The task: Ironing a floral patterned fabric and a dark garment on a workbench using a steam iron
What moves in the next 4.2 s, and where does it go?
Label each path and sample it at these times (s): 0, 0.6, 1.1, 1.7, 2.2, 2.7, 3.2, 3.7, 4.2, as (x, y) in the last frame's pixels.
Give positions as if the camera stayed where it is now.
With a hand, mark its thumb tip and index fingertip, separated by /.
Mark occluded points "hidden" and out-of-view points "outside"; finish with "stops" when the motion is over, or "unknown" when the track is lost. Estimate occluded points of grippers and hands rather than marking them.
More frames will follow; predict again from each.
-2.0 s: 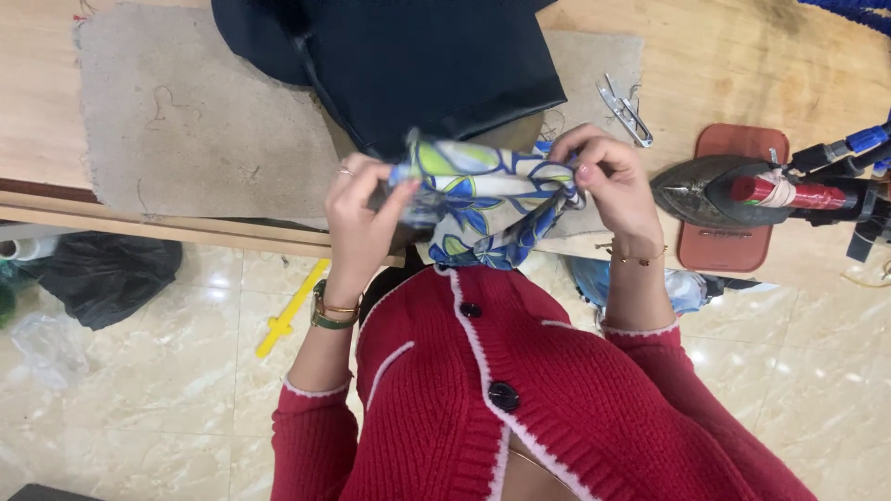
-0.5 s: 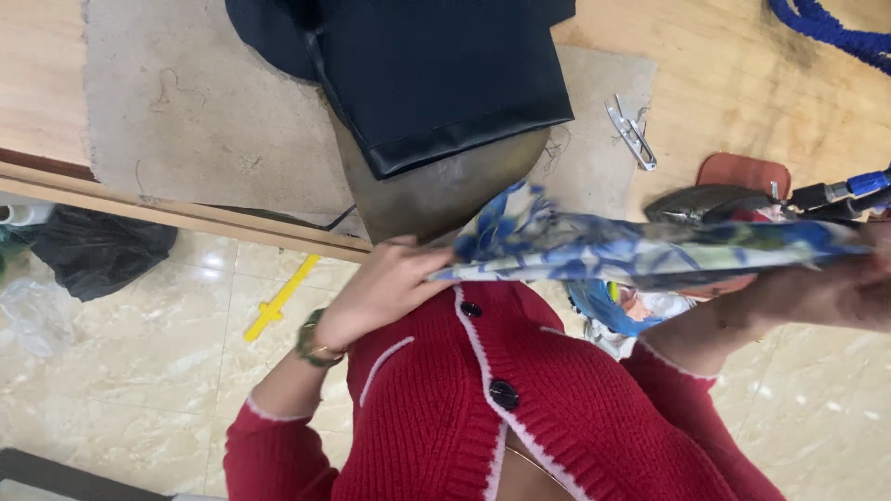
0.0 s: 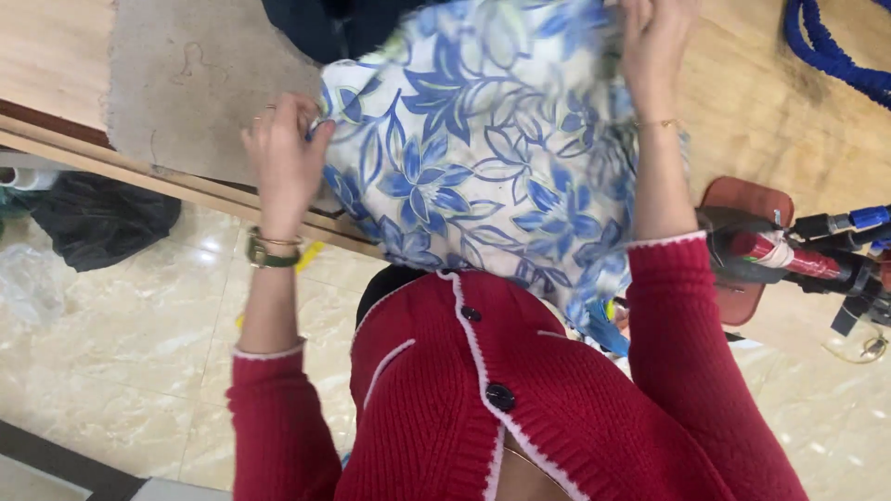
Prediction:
blue floral cloth: (480, 156) (493, 149) (501, 152) stops
steam iron with red handle: (773, 253) (773, 253) (773, 253) (678, 219) (407, 129) (418, 125) (469, 124) (333, 165) (434, 134)
left hand: (335, 124)/(319, 116) (455, 177)/(447, 130) (452, 182)/(445, 134) (435, 190)/(416, 141) (367, 186)/(354, 146) (284, 195)/(292, 166) (284, 213)/(296, 192) (261, 208)/(272, 189) (257, 210)/(264, 192)
right hand: outside (518, 154)/(518, 101) (695, 244)/(746, 184) (711, 202)/(727, 178) (432, 168)/(463, 120) (433, 169)/(465, 135) (499, 151)/(533, 108) (365, 197)/(399, 159) (480, 142)/(518, 103)

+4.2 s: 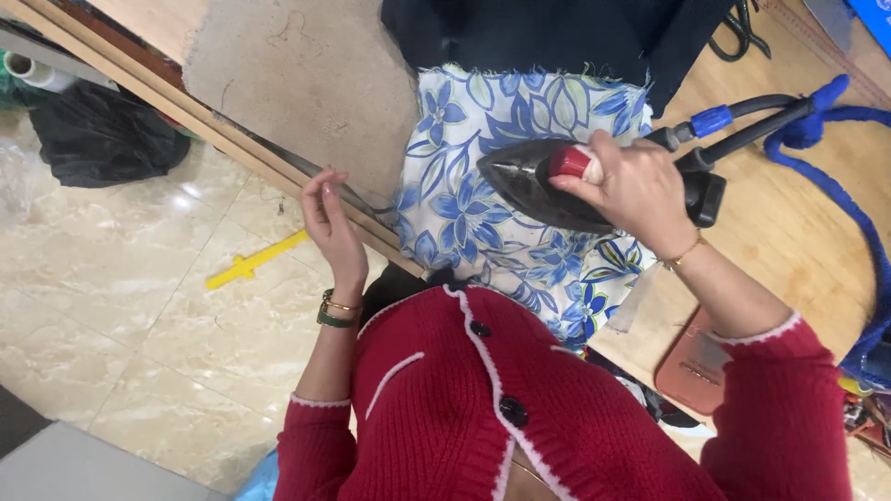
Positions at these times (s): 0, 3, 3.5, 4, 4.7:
steam iron with red handle: (592, 185) (581, 168) (580, 156) (576, 159) (558, 188)
wooden pressing block: hidden hidden hidden outside (297, 215)
right hand: (550, 188)/(592, 163) (496, 205)/(534, 181) (500, 194)/(540, 157) (502, 185)/(547, 152) (501, 212)/(543, 176)

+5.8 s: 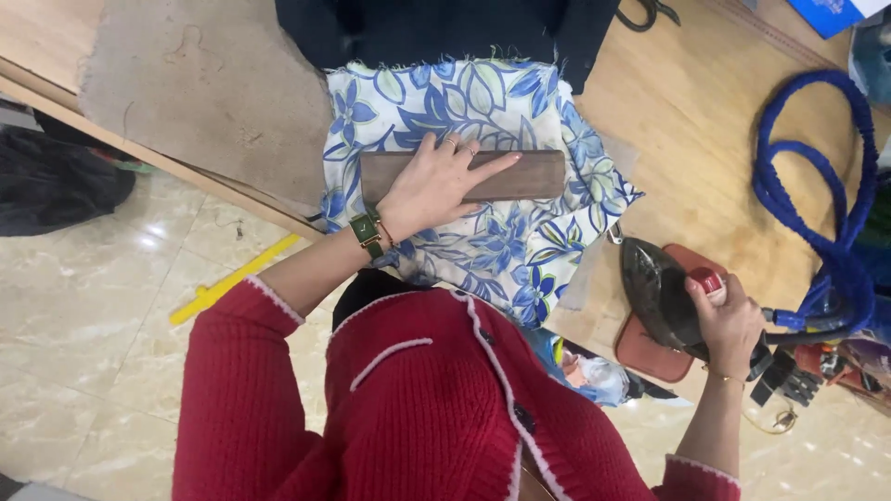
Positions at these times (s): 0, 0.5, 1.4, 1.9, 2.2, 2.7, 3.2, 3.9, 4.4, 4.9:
blue floral cloth: (471, 178) (471, 178) (470, 175) (617, 160) (729, 114) stops
wooden pressing block: (462, 175) (264, 108) (163, 60) stops
dark navy garment: (445, 31) (445, 31) (445, 31) (445, 31) (445, 31) (449, 87) (475, 65) (451, 120) (458, 113) (449, 100)
left hand: (480, 209)/(518, 150) (310, 127)/(283, 47) (340, 163)/(335, 167) (410, 198)/(409, 191) (396, 185)/(393, 161) (411, 152)/(393, 128) (354, 161)/(365, 74) (372, 77)/(381, 93) (395, 79)/(398, 77) (339, 41)/(329, 40)
right hand: (688, 281)/(714, 290) (693, 260)/(732, 244) (451, 246)/(463, 225) (751, 167)/(762, 166) (594, 159)/(612, 134) (460, 131)/(440, 114) unknown

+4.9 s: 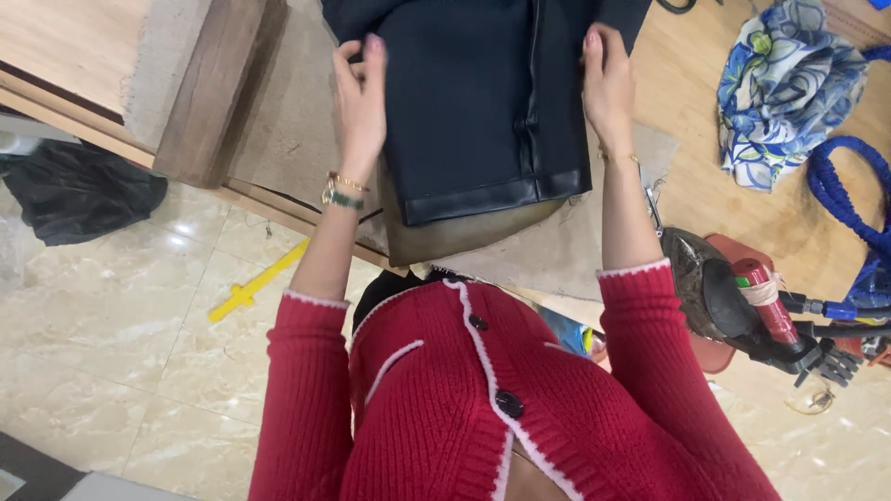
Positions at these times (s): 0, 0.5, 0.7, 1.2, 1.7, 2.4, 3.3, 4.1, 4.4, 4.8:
blue floral cloth: (787, 92) (787, 92) (787, 92) (787, 92) (787, 92) (787, 92) (787, 92) (787, 92) (787, 92) (788, 138)
left hand: (381, 54)/(367, 50) (430, 115)/(414, 73) (498, 221)/(506, 171) (427, 148)/(410, 132) (440, 142)/(433, 135) (448, 199)/(424, 153) (490, 220)/(491, 180) (461, 231)/(464, 210) (488, 240)/(485, 198) (546, 229)/(550, 178)
right hand: (590, 38)/(585, 31) (574, 113)/(587, 74) (518, 178)/(521, 126) (558, 121)/(572, 104) (582, 93)/(579, 103) (461, 174)/(464, 174) (613, 86)/(614, 91) (520, 141)/(529, 147) (740, 116)/(730, 114) (724, 116)/(765, 102)

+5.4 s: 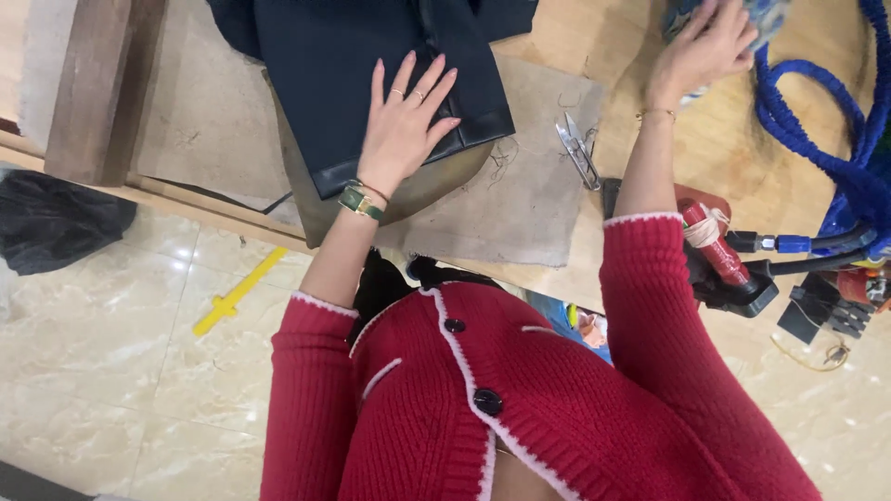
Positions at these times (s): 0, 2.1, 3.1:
blue floral cloth: (727, 28) (388, 164) (413, 137)
left hand: (462, 118)/(455, 71) (238, 161)/(194, 134) (465, 163)/(445, 108)

